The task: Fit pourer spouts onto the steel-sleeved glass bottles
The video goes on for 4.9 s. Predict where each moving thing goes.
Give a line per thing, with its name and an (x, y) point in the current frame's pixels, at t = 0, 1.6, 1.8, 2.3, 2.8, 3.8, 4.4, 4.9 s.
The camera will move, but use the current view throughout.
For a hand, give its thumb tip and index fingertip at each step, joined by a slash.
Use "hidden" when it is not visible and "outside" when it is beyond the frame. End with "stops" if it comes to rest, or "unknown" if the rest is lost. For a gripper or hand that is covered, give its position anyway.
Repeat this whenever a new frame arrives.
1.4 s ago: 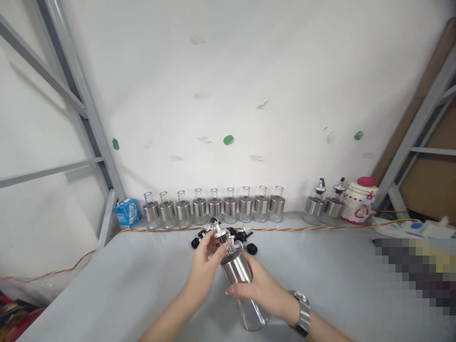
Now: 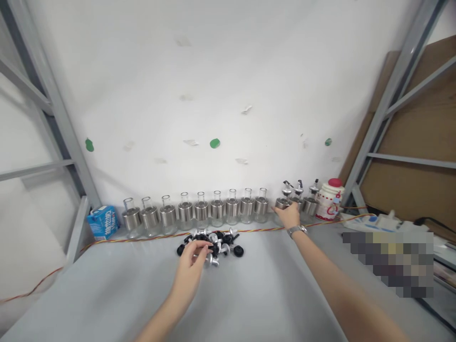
steel-sleeved glass bottle: (261, 207) hidden (249, 214) (222, 275) (224, 242) stops
black round stopper: (239, 251) (239, 251) (239, 251) (239, 251) (239, 251) (248, 232) (254, 269) (231, 271)
left hand: (207, 246)/(209, 245) (206, 245)/(209, 244) (203, 243)/(206, 242) (209, 265)/(219, 251) (210, 258)/(220, 243) (212, 258)/(221, 249) (202, 237)/(201, 233) (207, 242)/(206, 233)

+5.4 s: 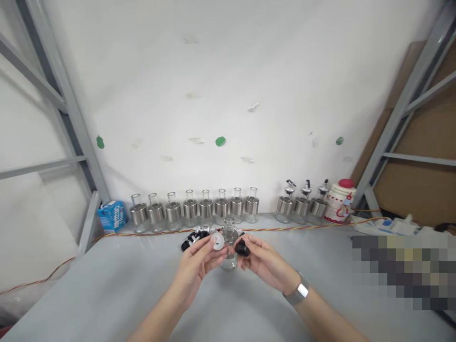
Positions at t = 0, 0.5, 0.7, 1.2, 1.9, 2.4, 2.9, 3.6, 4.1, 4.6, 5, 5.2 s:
black round stopper: (242, 249) (233, 253) (232, 254) (232, 257) (224, 257) (221, 255) (215, 249) (229, 262) (230, 264) (222, 262) (211, 251) (203, 240)
silver pourer spout: (217, 241) (225, 252) (226, 250) (227, 250) (221, 251) (219, 250) (213, 246) (226, 255) (227, 257) (221, 256) (210, 246) (206, 235)
left hand: (214, 241)/(219, 236) (224, 249)/(229, 245) (224, 248)/(229, 242) (223, 261)/(225, 240) (230, 265)/(228, 243) (226, 262)/(227, 245) (222, 256)/(223, 243) (226, 257)/(230, 242) (227, 257)/(231, 242) (231, 270)/(227, 235) (222, 253)/(221, 237) (213, 241)/(210, 227)
right hand: (248, 241)/(241, 245) (239, 253)/(234, 246) (237, 261)/(234, 251) (234, 265)/(235, 256) (232, 270)/(230, 265) (229, 270)/(231, 264) (227, 274)/(233, 266) (229, 268)/(232, 270) (229, 270)/(236, 275) (226, 277)/(235, 277) (229, 270)/(237, 276) (228, 271)/(237, 277)

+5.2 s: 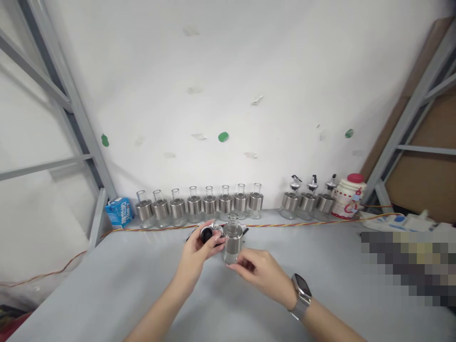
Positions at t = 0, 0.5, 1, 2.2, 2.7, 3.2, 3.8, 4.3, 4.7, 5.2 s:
black round stopper: (207, 235) (216, 240) (214, 242) (233, 270) (232, 267) (233, 269) (231, 263) (237, 249) (235, 255) (228, 249)
silver pourer spout: (209, 230) (214, 235) (213, 238) (231, 264) (229, 260) (229, 261) (226, 257) (234, 243) (232, 250) (225, 244)
left hand: (217, 236)/(214, 223) (224, 241)/(225, 237) (224, 243)/(223, 237) (236, 255)/(237, 248) (231, 250)/(226, 234) (233, 252)/(233, 255) (230, 246)/(229, 248) (230, 254)/(226, 227) (226, 247)/(238, 241) (226, 245)/(232, 233)
right hand: (232, 265)/(241, 271) (234, 262)/(243, 271) (235, 264)/(242, 273) (230, 274)/(239, 286) (233, 270)/(233, 277) (231, 274)/(234, 292) (235, 268)/(236, 271) (239, 247)/(242, 273) (236, 256)/(240, 283) (244, 237)/(237, 275)

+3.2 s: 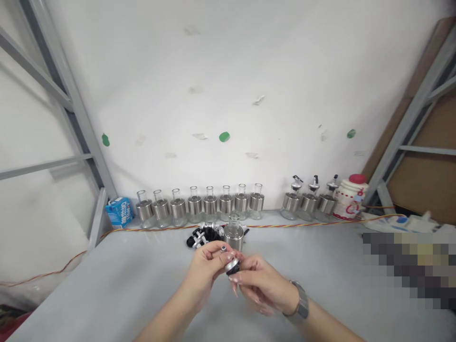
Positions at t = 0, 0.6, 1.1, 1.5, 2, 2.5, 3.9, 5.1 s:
black round stopper: (234, 270) (232, 264) (238, 250) (236, 256) (229, 250) (216, 243) (223, 250) hidden
silver pourer spout: (230, 262) (227, 258) (235, 244) (233, 251) (226, 245) (215, 237) (221, 243) hidden
left hand: (234, 253)/(234, 256) (231, 247)/(230, 249) (231, 255)/(226, 228) (227, 248)/(239, 242) (226, 246)/(233, 234) (214, 236)/(227, 236) (219, 238)/(231, 245) (234, 256)/(243, 253)
right hand: (232, 275)/(236, 294) (236, 269)/(236, 273) (240, 248)/(243, 275) (237, 257)/(241, 285) (245, 238)/(238, 276) (249, 231)/(243, 263) (247, 236)/(239, 269) (235, 255)/(234, 268)

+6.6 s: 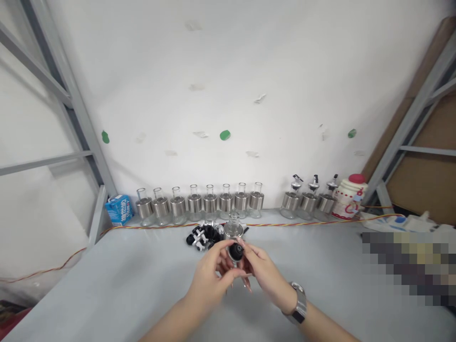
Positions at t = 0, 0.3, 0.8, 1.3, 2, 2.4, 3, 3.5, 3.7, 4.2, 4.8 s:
black round stopper: (236, 252) (233, 251) (246, 260) (240, 270) hidden hidden (241, 269) (242, 267) (242, 265) (244, 254) (249, 247)
silver pourer spout: (235, 261) (233, 260) (241, 253) (235, 264) (234, 265) (234, 265) (234, 264) (234, 263) (236, 261) (237, 249) (236, 249)
small black spout flap: hidden hidden hidden hidden hidden hidden hidden hidden (211, 241) (219, 244) (221, 245)
left hand: (242, 271)/(234, 244) (238, 264)/(236, 243) (202, 230)/(203, 231) (207, 245)/(211, 239) (197, 250)/(196, 247) (193, 253)/(196, 247) (202, 264)/(207, 256) (210, 254)/(211, 254) (216, 244)/(217, 243) (223, 244)/(220, 244) (220, 247)/(221, 238)
right hand: (239, 241)/(239, 262) (240, 240)/(236, 263) (241, 238)/(232, 255) (229, 274)/(226, 270) (228, 276)/(228, 275) (228, 277)/(227, 274) (227, 278)/(219, 257) (228, 275)/(224, 266) (226, 270)/(228, 266) (234, 252)/(234, 255) (238, 246)/(238, 256)

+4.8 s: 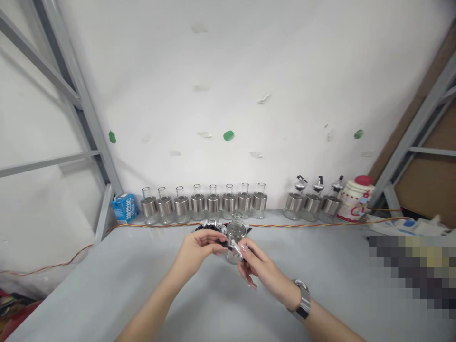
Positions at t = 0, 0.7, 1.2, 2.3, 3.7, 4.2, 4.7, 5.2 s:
steel-sleeved glass bottle: (236, 235) (236, 235) (224, 252) (172, 224) (175, 229) stops
black round stopper: (252, 247) (258, 240) (251, 243) (254, 252) (250, 259) (244, 268) hidden hidden
silver pourer spout: (239, 249) (253, 235) (247, 238) (251, 248) (247, 257) (241, 266) (241, 267) (241, 270)
small black spout flap: (224, 244) (212, 259) hidden (204, 260) (228, 245) (225, 257) (226, 257) (226, 261)
left hand: (223, 246)/(224, 237) (215, 255)/(212, 250) (236, 261)/(226, 235) (189, 217)/(163, 205) (230, 245)/(230, 241) (239, 257)/(239, 253) (239, 259)/(241, 257) (238, 263)/(241, 262)
right hand: (242, 246)/(241, 256) (259, 226)/(248, 230) (250, 230)/(246, 235) (245, 251)/(243, 250) (237, 258)/(243, 262) (235, 267)/(232, 268) (234, 270)/(232, 255) (240, 277)/(230, 249)

